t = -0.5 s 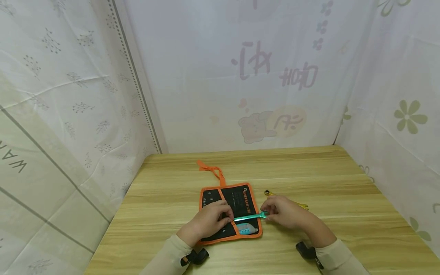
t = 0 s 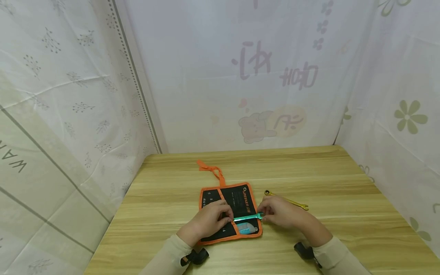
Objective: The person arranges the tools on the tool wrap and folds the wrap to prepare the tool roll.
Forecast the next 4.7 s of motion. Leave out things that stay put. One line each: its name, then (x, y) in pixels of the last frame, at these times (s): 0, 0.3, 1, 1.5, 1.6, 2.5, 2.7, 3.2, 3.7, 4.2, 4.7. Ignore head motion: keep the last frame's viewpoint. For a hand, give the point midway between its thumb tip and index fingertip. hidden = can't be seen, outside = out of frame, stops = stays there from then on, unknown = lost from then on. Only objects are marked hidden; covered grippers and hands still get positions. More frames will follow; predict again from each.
left hand: (227, 222) (227, 222) (228, 222) (228, 222) (228, 222) (228, 222) (228, 223) (224, 217) stops
right hand: (254, 219) (252, 219) (247, 222) (243, 221) (242, 221) (241, 221) (241, 221) (242, 221) (244, 220) (246, 220) (254, 211)

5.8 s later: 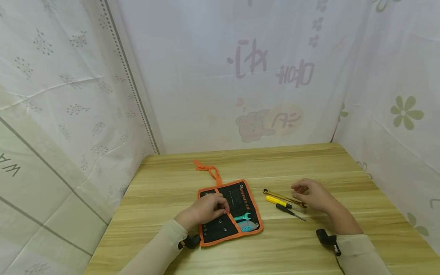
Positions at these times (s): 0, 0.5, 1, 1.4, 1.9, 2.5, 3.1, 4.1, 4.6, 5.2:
gold wrench: (285, 198) (284, 198) (282, 199) (281, 197) (282, 196) (283, 196) (280, 194) (264, 197) (255, 200) (248, 203)
right hand: (288, 193) (290, 199) (291, 204) (291, 201) (290, 197) (288, 197) (285, 195) (272, 197) (263, 199) (253, 201)

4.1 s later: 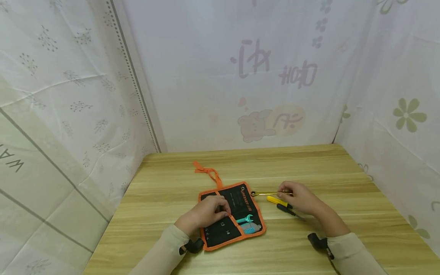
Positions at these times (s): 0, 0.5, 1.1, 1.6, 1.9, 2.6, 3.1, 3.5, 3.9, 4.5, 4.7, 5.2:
gold wrench: (271, 194) (262, 197) (254, 200) (250, 203) (247, 205) (245, 209) stops
left hand: (224, 216) (224, 217) (224, 217) (225, 218) (225, 218) (226, 218) (226, 218) (226, 217) (226, 218) (217, 218) stops
right hand: (273, 197) (264, 199) (254, 201) (250, 203) (248, 204) (244, 208) (243, 210) (250, 210) (251, 211) (253, 211) (254, 212) (251, 210)

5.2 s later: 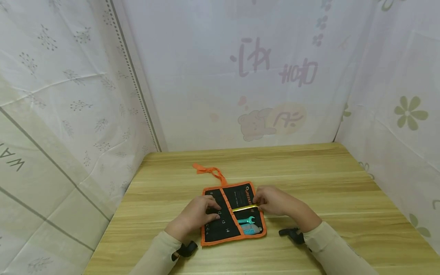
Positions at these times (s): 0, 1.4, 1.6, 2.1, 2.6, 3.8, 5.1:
left hand: (215, 216) (214, 218) (215, 218) (214, 218) (214, 218) (224, 210) (221, 209)
right hand: (251, 208) (239, 215) (239, 215) (241, 213) (251, 210) (283, 204) (289, 205)

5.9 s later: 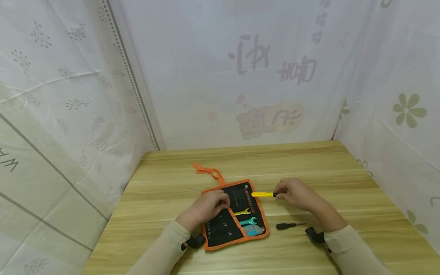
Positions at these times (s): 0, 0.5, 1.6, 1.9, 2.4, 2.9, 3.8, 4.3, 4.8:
yellow-handled screwdriver: (269, 195) (255, 197) (246, 202) (245, 204) (243, 205) stops
right hand: (271, 197) (256, 198) (246, 202) (245, 203) (242, 206) (240, 209) (247, 208) stops

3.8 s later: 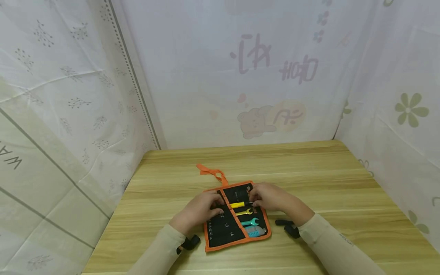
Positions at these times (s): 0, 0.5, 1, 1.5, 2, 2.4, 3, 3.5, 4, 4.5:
right hand: (248, 206) (250, 205) (250, 204) (246, 204) (244, 204) (241, 205) (236, 208) (235, 208) (242, 203) (254, 204)

